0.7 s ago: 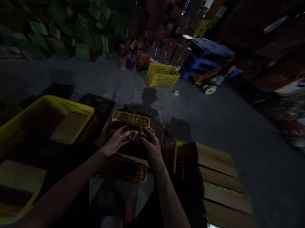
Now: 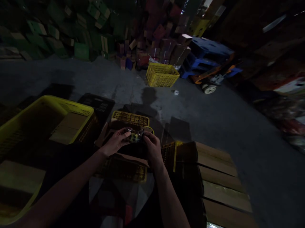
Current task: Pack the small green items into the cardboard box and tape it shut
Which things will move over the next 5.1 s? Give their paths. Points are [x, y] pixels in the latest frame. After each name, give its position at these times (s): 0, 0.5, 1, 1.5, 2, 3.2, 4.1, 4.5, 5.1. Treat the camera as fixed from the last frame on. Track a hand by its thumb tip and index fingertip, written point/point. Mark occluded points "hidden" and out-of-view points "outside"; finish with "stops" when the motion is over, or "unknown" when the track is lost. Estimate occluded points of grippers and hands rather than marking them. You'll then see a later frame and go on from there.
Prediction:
left hand: [130, 132]/[132, 129] [130, 132]/[131, 129] [130, 131]/[132, 129] [134, 137]/[134, 129] [137, 139]/[137, 129] [131, 132]/[131, 127] [129, 131]/[129, 132] [130, 133]/[130, 134] [132, 134]/[133, 131]
right hand: [143, 135]/[142, 132] [142, 136]/[141, 134] [145, 134]/[144, 133] [142, 136]/[142, 134] [142, 135]/[141, 134] [142, 134]/[140, 133] [135, 138]/[138, 131] [130, 141]/[131, 134] [131, 140]/[136, 130]

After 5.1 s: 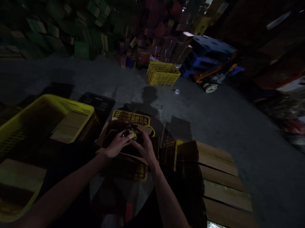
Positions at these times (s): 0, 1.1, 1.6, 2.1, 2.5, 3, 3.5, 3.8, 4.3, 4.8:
left hand: [133, 134]/[133, 130] [133, 134]/[133, 128] [133, 133]/[131, 129] [129, 127]/[128, 122] [132, 132]/[129, 118] [130, 128]/[129, 127] [132, 132]/[131, 131] [131, 130]/[130, 130] [128, 127]/[128, 128] [131, 130]/[132, 128]
right hand: [131, 140]/[136, 129] [142, 135]/[144, 126] [137, 137]/[141, 127] [134, 140]/[137, 127] [139, 136]/[141, 127] [140, 139]/[138, 129] [146, 133]/[144, 133] stops

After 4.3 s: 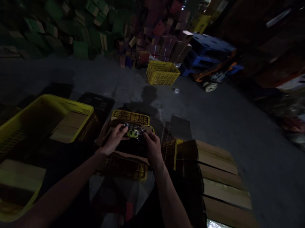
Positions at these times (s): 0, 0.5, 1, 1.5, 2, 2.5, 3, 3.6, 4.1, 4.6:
left hand: [128, 127]/[127, 127] [131, 129]/[132, 127] [131, 133]/[131, 127] [131, 133]/[132, 129] [131, 131]/[132, 129] [134, 135]/[134, 128] [130, 132]/[129, 122] [129, 128]/[131, 127] [127, 126]/[130, 126] [125, 126]/[126, 125]

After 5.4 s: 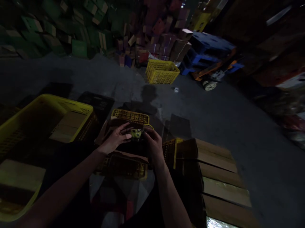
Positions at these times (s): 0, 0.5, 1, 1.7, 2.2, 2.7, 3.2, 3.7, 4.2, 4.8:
clear packet of small green items: [136, 133] [137, 133] [137, 133] [136, 133] [136, 132] [136, 132] [134, 133] [134, 131] [132, 132] [130, 137]
left hand: [131, 134]/[131, 123] [132, 132]/[131, 128] [132, 131]/[132, 126] [129, 128]/[129, 127] [132, 133]/[133, 127] [132, 136]/[134, 127] [129, 129]/[131, 127] [128, 127]/[128, 124] [127, 127]/[130, 124] [129, 128]/[133, 125]

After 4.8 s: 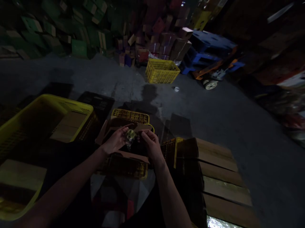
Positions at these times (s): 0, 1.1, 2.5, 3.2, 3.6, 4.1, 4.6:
clear packet of small green items: [130, 136] [133, 132] [132, 130] [134, 132] stops
left hand: [129, 127]/[133, 124] [127, 126]/[131, 122] [131, 130]/[132, 124] [132, 133]/[135, 126] [133, 133]/[136, 129] [135, 140]/[136, 126] [135, 135]/[137, 128]
right hand: [142, 132]/[140, 132] [136, 139]/[137, 130] [140, 136]/[138, 127] [140, 134]/[140, 128] [141, 134]/[141, 126] [140, 133]/[139, 129] [142, 131]/[140, 129]

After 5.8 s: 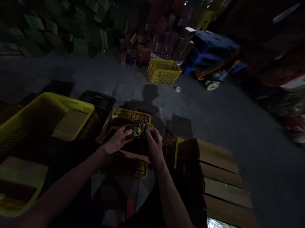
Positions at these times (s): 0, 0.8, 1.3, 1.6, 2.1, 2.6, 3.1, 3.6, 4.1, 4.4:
clear packet of small green items: [137, 131] [136, 131] [136, 131] [136, 130] [134, 132] [136, 132] [135, 134] [135, 135] [135, 139] [135, 141]
left hand: [132, 130]/[133, 125] [128, 124]/[136, 131] [136, 135]/[137, 130] [135, 135]/[135, 128] [137, 136]/[134, 128] [137, 137]/[136, 128] [137, 140]/[138, 130] [137, 141]/[138, 130] [134, 134]/[134, 124] [122, 130]/[126, 128]
right hand: [147, 130]/[147, 132] [144, 131]/[142, 129] [146, 130]/[145, 130] [147, 129]/[148, 123] [140, 137]/[139, 129] [140, 138]/[138, 128] [144, 132]/[142, 130] [145, 133]/[142, 131] [140, 137]/[139, 131] [141, 142]/[138, 141]

